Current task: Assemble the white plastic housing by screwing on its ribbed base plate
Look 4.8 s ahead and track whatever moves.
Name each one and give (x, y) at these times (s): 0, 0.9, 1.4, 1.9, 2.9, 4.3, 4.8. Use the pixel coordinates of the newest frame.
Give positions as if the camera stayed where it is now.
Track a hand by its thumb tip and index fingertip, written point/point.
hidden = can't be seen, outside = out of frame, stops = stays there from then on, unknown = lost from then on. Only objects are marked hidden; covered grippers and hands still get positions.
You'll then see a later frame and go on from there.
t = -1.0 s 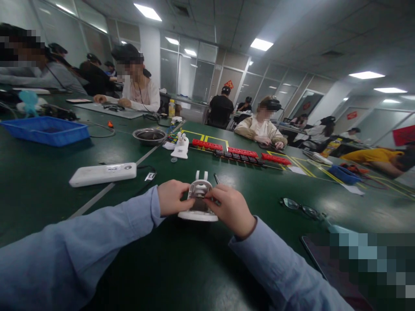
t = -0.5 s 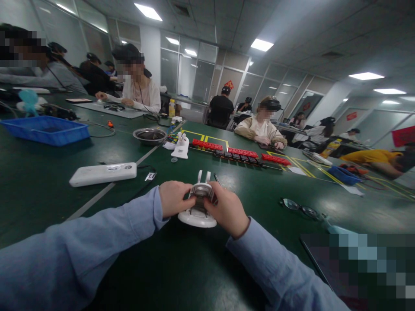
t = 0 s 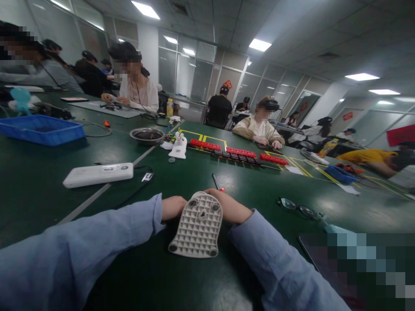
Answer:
red and black screwdriver: (219, 187) (235, 186) (241, 197) (239, 204) (284, 133) (315, 147) (302, 149)
left hand: (196, 210)/(186, 216) (179, 181)/(180, 182) (176, 196)/(183, 187) (169, 189)/(172, 181) (202, 129)/(208, 124) (216, 143)/(210, 138) (216, 142)/(209, 143)
right hand: (201, 211)/(200, 199) (237, 183)/(231, 180) (245, 190)/(241, 185) (246, 193)/(242, 189) (295, 121)/(277, 127) (318, 137)/(303, 141) (302, 142)/(292, 142)

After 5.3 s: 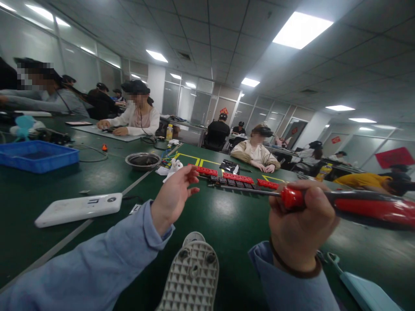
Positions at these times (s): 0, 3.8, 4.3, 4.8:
white plastic housing with ribbed base: (192, 276) (199, 308) (196, 300) (192, 293)
red and black screwdriver: (302, 200) hidden hidden outside
white two-pronged hinge piece: (194, 237) (180, 248) (178, 250) (175, 252)
left hand: (191, 168)/(197, 168) (184, 283)/(206, 271) unknown

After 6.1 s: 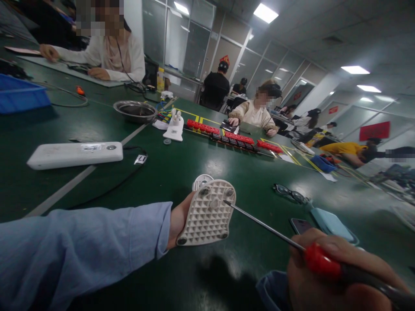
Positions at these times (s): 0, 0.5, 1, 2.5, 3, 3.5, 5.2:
white plastic housing with ribbed base: (207, 213) (215, 228) (210, 230) (218, 177) (211, 160) (230, 152) (218, 168)
red and black screwdriver: hidden (234, 183) (219, 180) (238, 190) stops
white two-pronged hinge piece: hidden (209, 181) (212, 199) hidden (246, 181) (246, 181) hidden
left hand: (203, 188)/(222, 204) (213, 213)/(220, 204) (207, 225)/(220, 202) (200, 159)/(199, 145) (198, 158)/(206, 153) unknown

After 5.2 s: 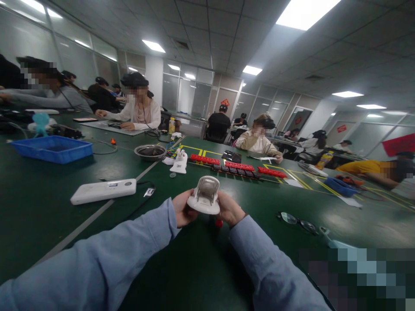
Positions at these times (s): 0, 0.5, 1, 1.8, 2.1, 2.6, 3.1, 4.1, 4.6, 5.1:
white plastic housing with ribbed base: (205, 197) (201, 221) (211, 218) (184, 251) (184, 251) (184, 251) (184, 251) (184, 251) (184, 251) (187, 237)
white two-pronged hinge piece: hidden hidden hidden (226, 198) (195, 209) (191, 222) (190, 223) (199, 218) (199, 218) (198, 206)
round metal washer: hidden hidden hidden hidden hidden hidden hidden (185, 195) (195, 191) (239, 186)
left hand: (199, 190)/(205, 195) (193, 197)/(204, 200) (183, 191)/(185, 190) (187, 193)/(190, 193) (192, 196)/(192, 199) (192, 196)/(192, 200) (197, 202)/(195, 205) (192, 187)/(194, 185) (197, 176)/(207, 177) unknown

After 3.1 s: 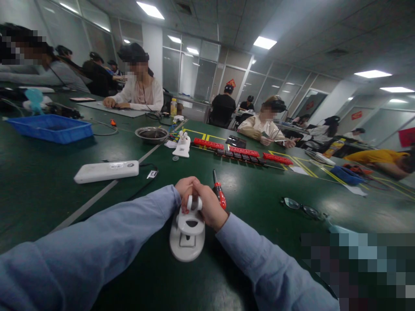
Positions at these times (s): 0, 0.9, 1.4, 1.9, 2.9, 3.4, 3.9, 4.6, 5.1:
white plastic housing with ribbed base: (188, 233) (188, 233) (188, 233) (191, 219) (196, 197) (196, 209) (197, 210) stops
red and black screwdriver: (219, 191) (219, 191) (219, 191) (219, 191) (219, 191) (219, 191) (221, 187) (259, 162) (284, 224)
white two-pronged hinge piece: (194, 204) (204, 200) (204, 200) (202, 188) (200, 171) hidden hidden hidden hidden
round metal washer: hidden (189, 177) (200, 172) (248, 168) (198, 184) (200, 186) hidden hidden hidden
left hand: (200, 185)/(199, 187) (196, 170)/(197, 168) (202, 157)/(213, 158) unknown
right hand: (193, 178)/(188, 203) (215, 171)/(202, 185) (209, 182)/(200, 177) (249, 163)/(250, 175) (201, 192)/(204, 185) (199, 196)/(201, 191) (216, 183)/(220, 182) (257, 170)/(254, 157) (277, 215)/(271, 201)

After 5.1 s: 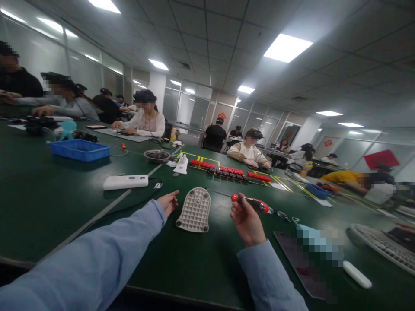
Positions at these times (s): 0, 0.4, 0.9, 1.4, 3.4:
red and black screwdriver: (243, 200) (248, 216) (248, 219) (258, 218) hidden
right hand: (242, 199)/(240, 194) (248, 211)/(247, 209) (250, 212)/(246, 214) (268, 206)/(254, 210) unknown

